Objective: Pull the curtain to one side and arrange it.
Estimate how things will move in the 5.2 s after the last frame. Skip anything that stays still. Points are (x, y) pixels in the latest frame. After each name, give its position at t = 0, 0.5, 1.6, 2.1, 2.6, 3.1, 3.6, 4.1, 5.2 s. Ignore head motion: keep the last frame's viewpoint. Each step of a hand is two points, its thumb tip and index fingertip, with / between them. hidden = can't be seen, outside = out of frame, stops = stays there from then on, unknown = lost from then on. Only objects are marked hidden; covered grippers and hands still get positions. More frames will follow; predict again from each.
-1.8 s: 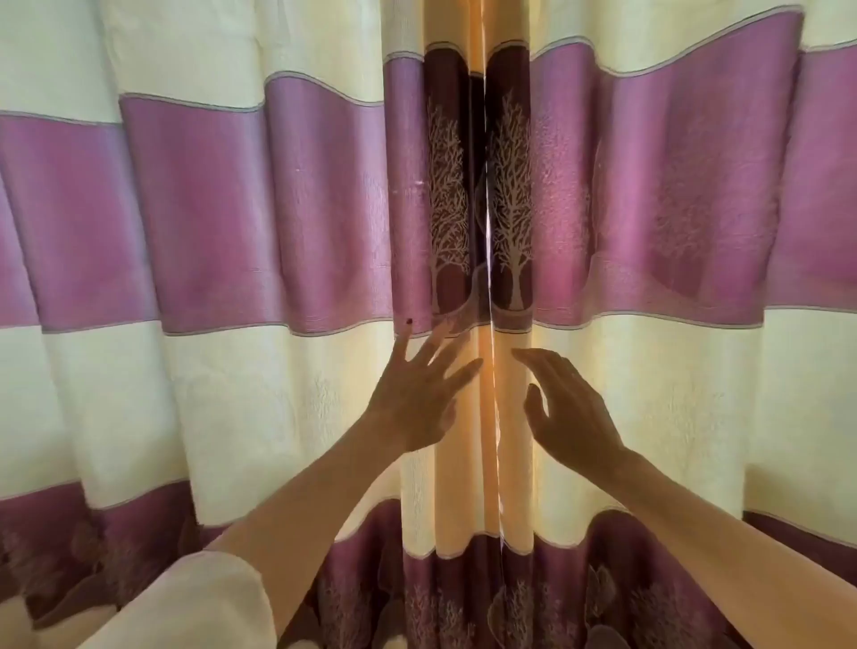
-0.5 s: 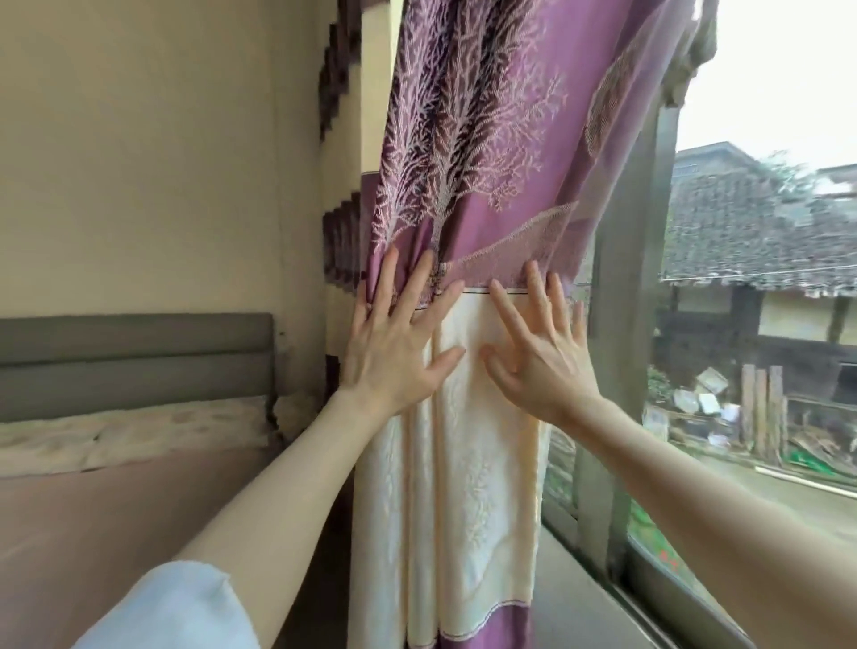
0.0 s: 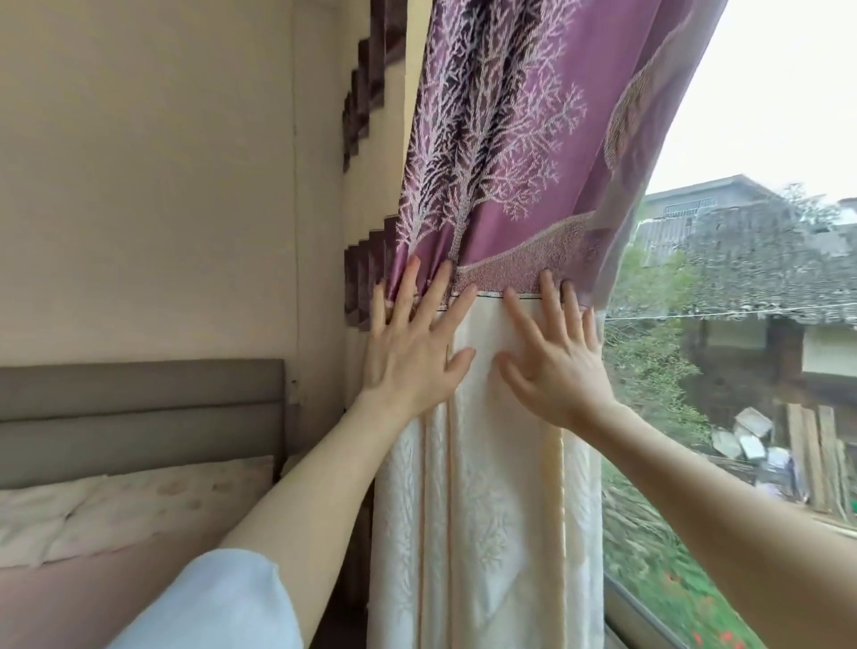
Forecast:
purple and cream curtain: (495, 297) (418, 302) (336, 291) (339, 290) (341, 291) (336, 290) (339, 288) stops
left hand: (471, 347)/(469, 280) (410, 331)/(406, 291) (335, 307)/(331, 285) (336, 304)/(333, 286) (338, 305)/(335, 288) (335, 302)/(332, 287) (339, 302)/(336, 289) (337, 293)/(338, 282) (343, 275)/(341, 269)
right hand: (498, 355)/(508, 286) (423, 336)/(428, 295) (342, 310)/(347, 288) (343, 306)/(346, 288) (344, 305)/(347, 289) (341, 302)/(344, 287) (344, 300)/(346, 287) (348, 295)/(350, 284) (358, 272)/(358, 271)

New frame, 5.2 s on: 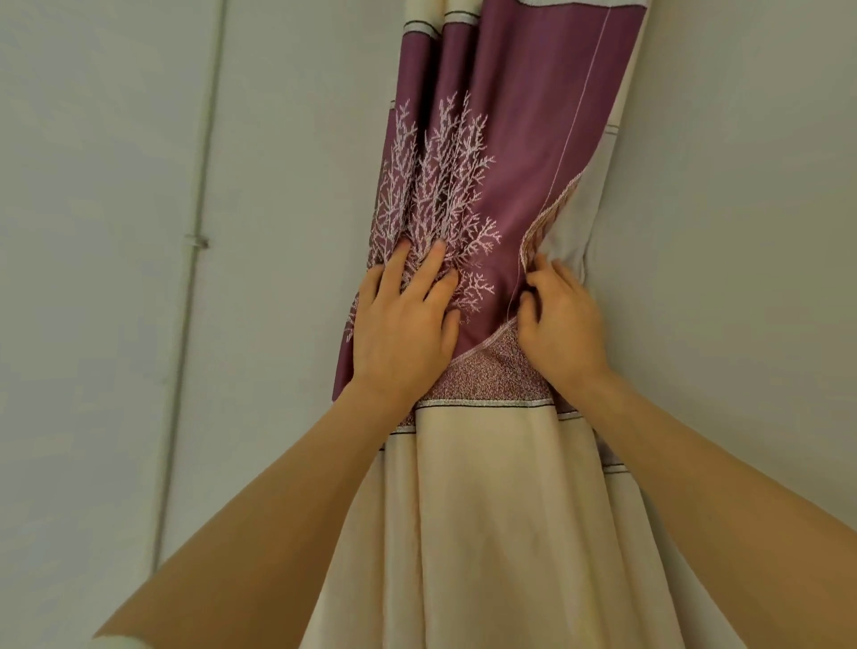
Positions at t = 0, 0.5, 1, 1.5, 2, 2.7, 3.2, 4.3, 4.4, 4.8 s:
purple and cream curtain: (479, 368) (466, 373) (524, 445) hidden hidden hidden hidden hidden hidden hidden
left hand: (452, 304)/(444, 273) (455, 349)/(433, 293) (519, 478)/(505, 386) outside unknown
right hand: (529, 294)/(523, 289) (485, 323)/(496, 282) (588, 505)/(574, 430) unknown

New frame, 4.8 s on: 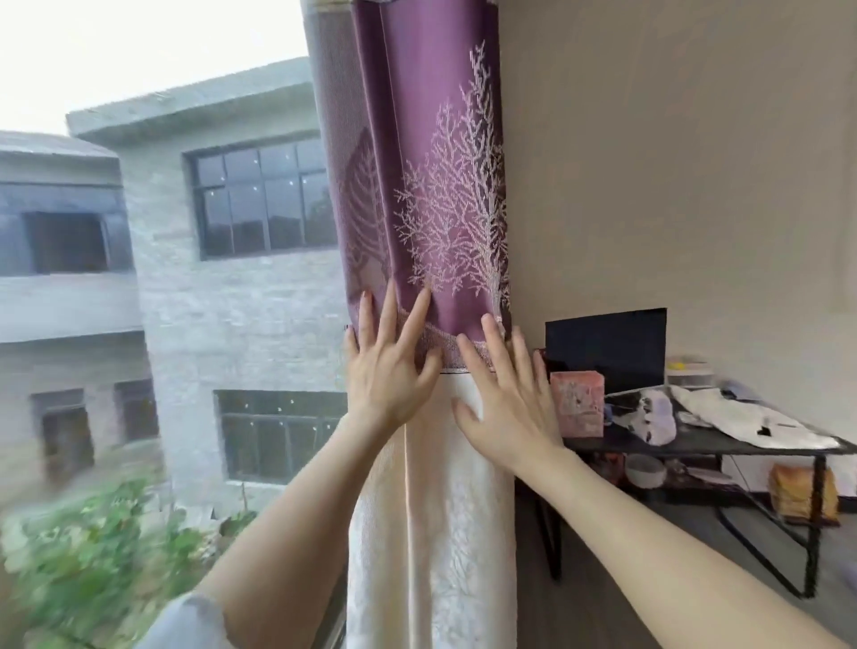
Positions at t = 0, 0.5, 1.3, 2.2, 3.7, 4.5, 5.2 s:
purple and cream curtain: (431, 328) (486, 271) (478, 278) (495, 276) (488, 274) stops
left hand: (435, 347)/(424, 286) (461, 283)/(454, 249) (475, 284)/(470, 265) (489, 281)/(484, 266) (486, 269)/(482, 258) (485, 256)/(482, 246) (494, 262)/(486, 261)
right hand: (456, 394)/(463, 328) (486, 305)/(475, 271) (495, 300)/(482, 279) (497, 290)/(494, 276) (494, 276)/(493, 266) (494, 252)/(488, 244) (501, 273)/(494, 269)

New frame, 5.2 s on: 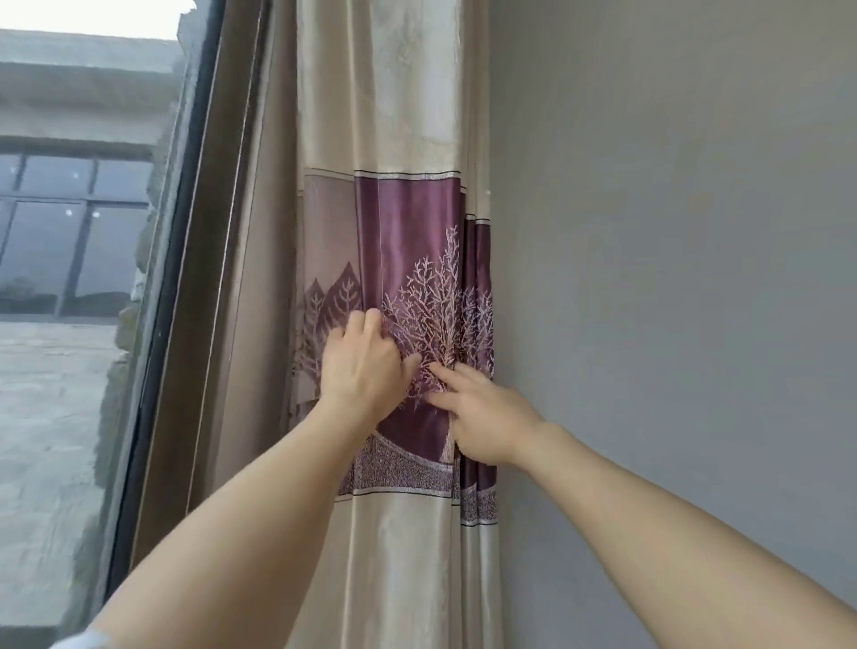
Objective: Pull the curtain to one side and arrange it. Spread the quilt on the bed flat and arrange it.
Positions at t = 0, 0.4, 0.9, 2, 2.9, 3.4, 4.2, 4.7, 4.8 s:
purple and cream curtain: (402, 381) (477, 474) hidden hidden hidden hidden hidden hidden hidden
left hand: (421, 348)/(381, 340) (607, 450)/(590, 435) unknown
right hand: (452, 413)/(416, 385) (856, 534)/(737, 525) unknown

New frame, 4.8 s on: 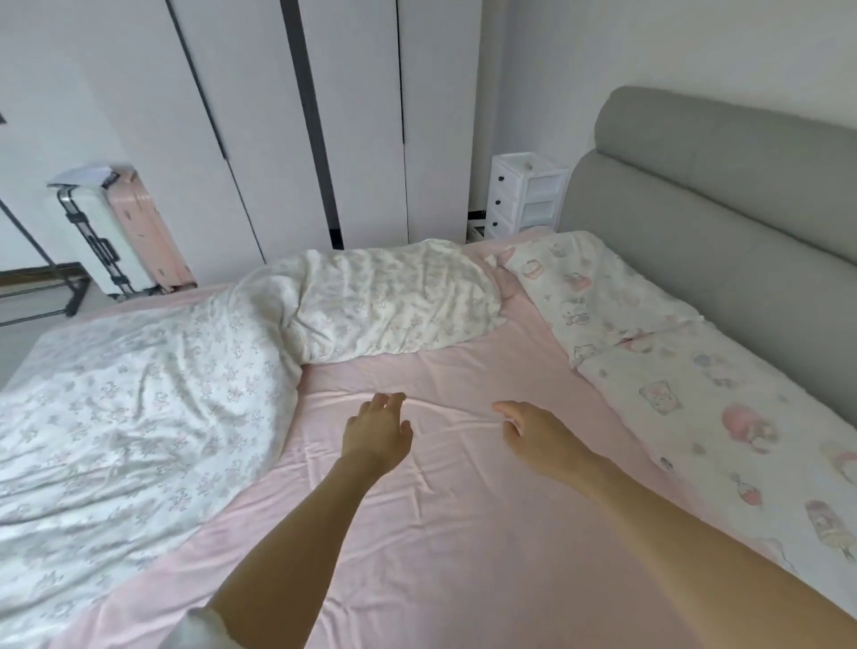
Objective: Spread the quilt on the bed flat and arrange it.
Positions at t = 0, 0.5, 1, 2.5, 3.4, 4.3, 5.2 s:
white floral quilt: (201, 375) (201, 375) (201, 375) (415, 364) (469, 477) (528, 532) (404, 511)
left hand: (406, 419)/(401, 391) (454, 412)/(441, 398) (465, 393)/(453, 378) (457, 431)/(466, 423) (574, 633)/outside outside outside
right hand: (509, 422)/(493, 402) (529, 407)/(515, 397) (499, 384)/(494, 371) (501, 430)/(501, 424) (706, 616)/(701, 610) outside outside

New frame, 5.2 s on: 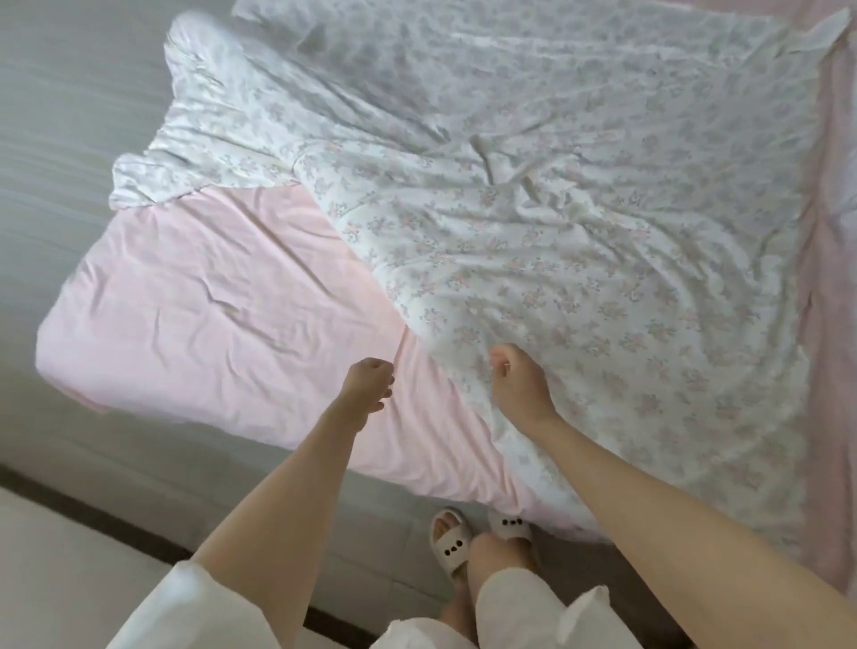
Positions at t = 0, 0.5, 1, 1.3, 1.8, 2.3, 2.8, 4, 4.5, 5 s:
white floral quilt: (549, 187) (442, 163) (436, 154) (451, 142) (410, 151) (356, 166) (328, 145) (236, 96) (258, 132) (200, 101)
left hand: (388, 369)/(394, 370) (315, 296)/(323, 298) (343, 246)/(350, 248) (389, 201)/(422, 212) (290, 240)/(286, 254) (254, 295)/(258, 305) (222, 197)/(217, 164) (63, 176)/(80, 168) (166, 197)/(178, 227) (51, 161)/(47, 165)
right hand: (499, 364)/(488, 351) (362, 276)/(368, 241) (400, 217)/(401, 204) (413, 193)/(404, 186) (365, 251)/(372, 229) (299, 255)/(291, 235) (252, 211)/(278, 164) (190, 169)/(174, 122) (213, 219)/(210, 191) (157, 209)/(176, 179)

